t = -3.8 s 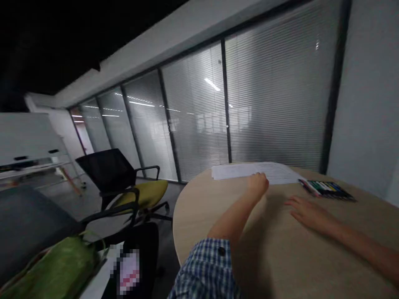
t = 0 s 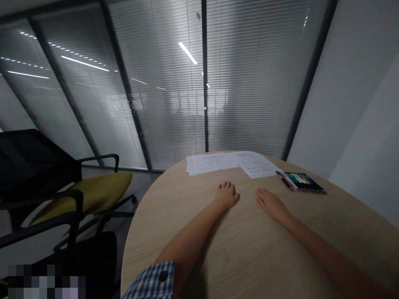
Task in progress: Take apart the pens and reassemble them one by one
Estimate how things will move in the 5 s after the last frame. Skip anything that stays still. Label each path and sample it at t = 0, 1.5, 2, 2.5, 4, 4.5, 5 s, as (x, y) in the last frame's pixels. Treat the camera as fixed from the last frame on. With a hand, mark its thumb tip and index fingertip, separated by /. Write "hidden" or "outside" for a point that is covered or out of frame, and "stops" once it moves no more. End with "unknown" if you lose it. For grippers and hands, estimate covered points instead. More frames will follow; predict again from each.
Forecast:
bunch of assorted pens: (301, 182) hidden hidden hidden (254, 195) (251, 197) (212, 173)

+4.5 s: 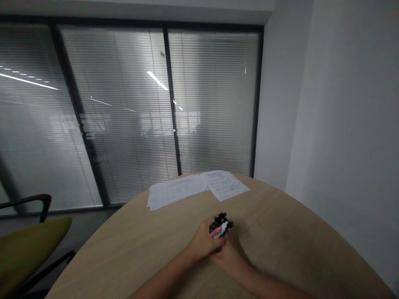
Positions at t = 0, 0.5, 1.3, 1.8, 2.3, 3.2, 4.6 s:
bunch of assorted pens: (219, 231) (178, 208) (161, 219) (160, 222) (161, 222) (161, 220) (159, 224)
black pen with white lettering: hidden hidden hidden (154, 253) (154, 253) (143, 250) (157, 235)
left hand: (224, 238)/(225, 228) (185, 213)/(185, 207) (164, 219)/(165, 211) (168, 217)/(168, 209) (168, 214)/(168, 207) (164, 214)/(165, 209) unknown

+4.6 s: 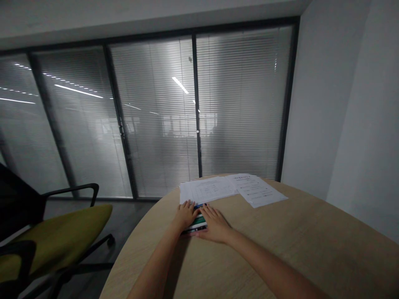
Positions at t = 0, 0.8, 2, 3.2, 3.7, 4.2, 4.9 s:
blue pen with black grip: (197, 206) (197, 206) (199, 210) (197, 209) (194, 209) (208, 214) (235, 224)
black pen with white lettering: (193, 230) (181, 235) (179, 235) (189, 231) stops
right hand: (196, 235)/(200, 209) (194, 223)/(199, 209) (187, 239)/(193, 220) (277, 245)/(270, 232) (278, 244)/(270, 233) (278, 244)/(270, 233) (261, 222)/(256, 231)

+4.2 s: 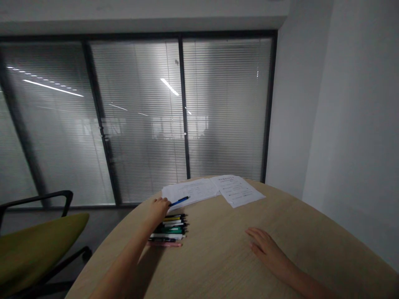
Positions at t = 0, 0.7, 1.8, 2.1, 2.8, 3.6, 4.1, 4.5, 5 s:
blue pen with black grip: (187, 219) (210, 227) (223, 224) stops
right hand: (251, 243)/(245, 233) (235, 223)/(231, 233) (238, 219)/(241, 231) (241, 217)/(240, 229) (241, 219)/(244, 230) (241, 219)/(239, 220) (241, 219)/(239, 221) (241, 220)/(243, 230) (241, 218)/(242, 230)

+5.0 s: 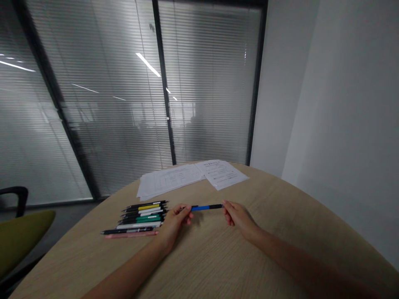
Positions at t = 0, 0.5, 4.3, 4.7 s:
blue pen with black grip: (206, 207) (206, 207) (221, 245) (221, 245)
thin ink refill: hidden hidden (221, 201) (213, 210)
small pen tip with spring: hidden hidden (234, 196) (227, 200)
left hand: (193, 207)/(191, 213) (193, 206)/(190, 213) (203, 226)/(203, 232) (199, 224)/(201, 224)
right hand: (223, 201)/(224, 213) (223, 200)/(224, 210) (232, 196)/(233, 201) (226, 201)/(227, 204)

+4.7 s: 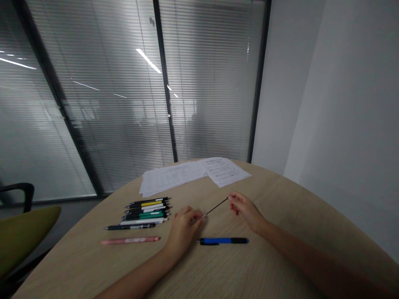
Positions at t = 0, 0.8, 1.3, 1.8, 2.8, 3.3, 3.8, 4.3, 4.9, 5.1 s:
small pen tip with spring: (229, 197) (238, 190) (237, 191) (222, 204) (215, 214) (214, 217) (216, 214) (232, 203) hidden hidden
left hand: (202, 220)/(203, 220) (195, 213)/(197, 217) (197, 214)/(200, 214) (206, 219)/(208, 215) (208, 219)/(209, 222) (209, 219)/(209, 223) (207, 219)/(208, 223) (203, 217)/(205, 221) stops
right hand: (229, 198)/(229, 201) (240, 190)/(241, 195) (239, 191)/(241, 196) (224, 205)/(223, 205) (217, 215)/(216, 217) (217, 220)/(215, 218) (218, 216)/(216, 216) (235, 206)/(231, 206) (256, 204)/(250, 208) (255, 205)/(249, 208)

